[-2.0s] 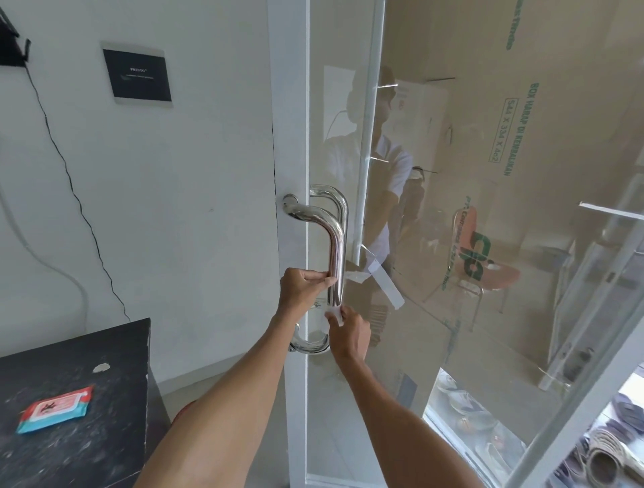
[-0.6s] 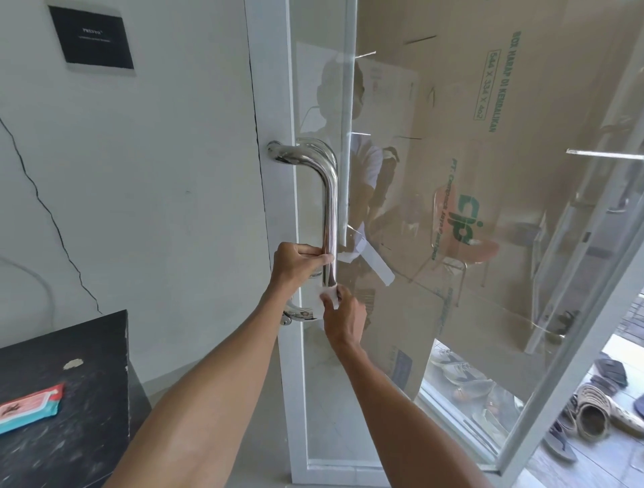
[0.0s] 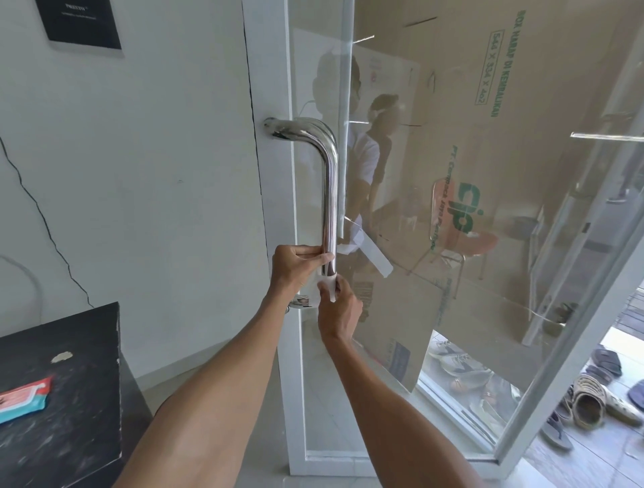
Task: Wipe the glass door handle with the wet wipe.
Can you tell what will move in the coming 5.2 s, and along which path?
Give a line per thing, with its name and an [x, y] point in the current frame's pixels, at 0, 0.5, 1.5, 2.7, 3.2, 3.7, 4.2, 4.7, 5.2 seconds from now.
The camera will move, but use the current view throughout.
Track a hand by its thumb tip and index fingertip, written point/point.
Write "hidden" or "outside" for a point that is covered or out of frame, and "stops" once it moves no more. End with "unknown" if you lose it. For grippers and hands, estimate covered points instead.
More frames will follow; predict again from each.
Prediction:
white wet wipe: [329, 286] [326, 293] [313, 301] [285, 292] [285, 288] [284, 286] [281, 287] [278, 294] [285, 308]
left hand: [333, 258]/[324, 252] [317, 265]/[320, 256] [331, 300]/[326, 287] [299, 329]/[296, 285] [289, 323]/[288, 282] [291, 319]/[293, 281] [287, 322]/[290, 281] [294, 309]/[289, 293] [251, 292]/[289, 292]
right hand: [323, 283]/[328, 294] [319, 288]/[324, 302] [319, 267]/[326, 268] [328, 271]/[331, 267] [328, 272]/[326, 271] [324, 273]/[328, 271] [320, 291]/[323, 291] [322, 294]/[324, 295] [322, 298]/[326, 299]

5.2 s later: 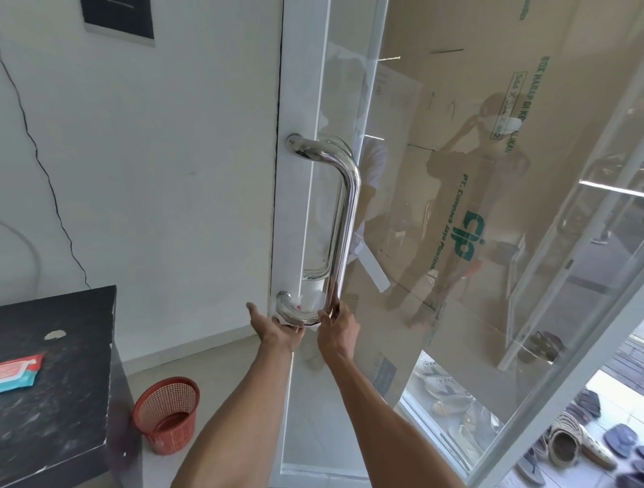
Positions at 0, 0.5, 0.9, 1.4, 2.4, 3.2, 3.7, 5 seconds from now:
white wet wipe: [286, 316] [284, 297] [313, 317] [323, 314] [343, 255] [347, 259] [357, 231] [342, 254]
left hand: [255, 296]/[291, 300] [292, 291]/[295, 300] [304, 325]/[311, 294] [293, 321]/[301, 277] [299, 326]/[298, 299] [290, 329]/[293, 297] [295, 332]/[293, 303] [290, 323]/[292, 301]
right hand: [323, 311]/[327, 312] [323, 310]/[328, 309] [323, 308]/[329, 306] [307, 346]/[302, 328] [307, 289]/[334, 260] [358, 248]/[337, 265] [360, 222]/[337, 234] [334, 259]/[347, 254]

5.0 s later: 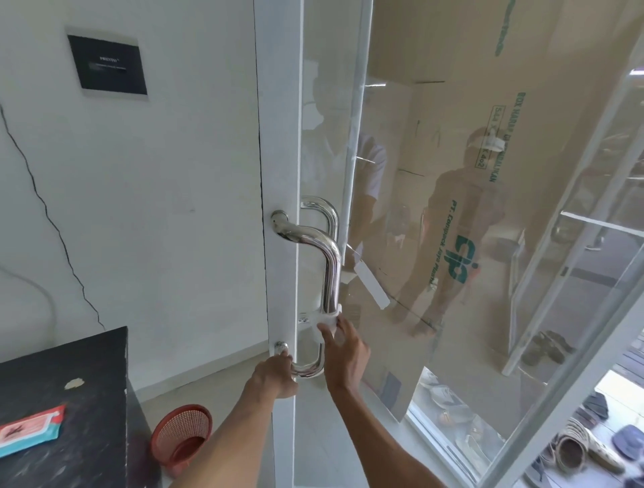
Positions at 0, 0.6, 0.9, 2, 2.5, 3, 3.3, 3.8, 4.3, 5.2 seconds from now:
white wet wipe: [329, 318] [329, 288] [327, 242] [276, 216] [284, 219] [293, 222] [317, 230] [329, 270] [329, 276] [327, 299]
left hand: [286, 383]/[288, 356] [280, 326]/[283, 303] [280, 285]/[264, 248] [283, 273]/[270, 264] [284, 263]/[275, 276] [279, 274]/[275, 260] [279, 274]/[270, 260] [278, 273]/[269, 259] [284, 272]/[269, 254] [285, 270]/[274, 254]
right hand: [322, 325]/[334, 316] [324, 287]/[332, 285] [321, 241]/[334, 235] [297, 233]/[288, 221] [285, 228]/[270, 226] [313, 234]/[305, 215] [315, 247]/[326, 227] [320, 268]/[329, 274] [319, 275]/[327, 282] [321, 300]/[327, 301]

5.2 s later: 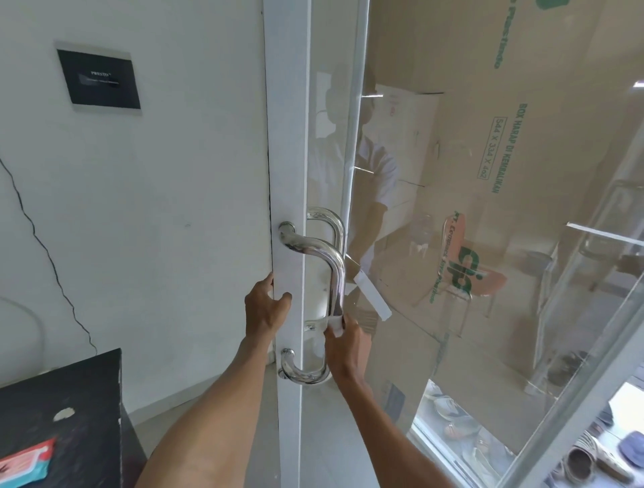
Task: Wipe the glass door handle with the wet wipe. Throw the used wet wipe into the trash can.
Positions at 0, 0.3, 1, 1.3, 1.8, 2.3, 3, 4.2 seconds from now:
white wet wipe: [335, 324] [339, 272] [332, 351] [330, 365] [307, 367] [260, 359] [196, 347] [187, 444]
left hand: [289, 295]/[277, 276] [289, 296]/[278, 278] [293, 294]/[283, 276] [291, 292]/[286, 282] [295, 288]/[283, 283] [287, 294]/[276, 274] [177, 349]/[176, 344] [186, 456]/[185, 447]
right hand: [329, 326]/[335, 327] [329, 271]/[339, 267] [323, 355]/[332, 350] [320, 369]/[326, 366] [302, 364]/[294, 370] [256, 359]/[257, 361] [191, 353]/[195, 349] [192, 449]/[188, 451]

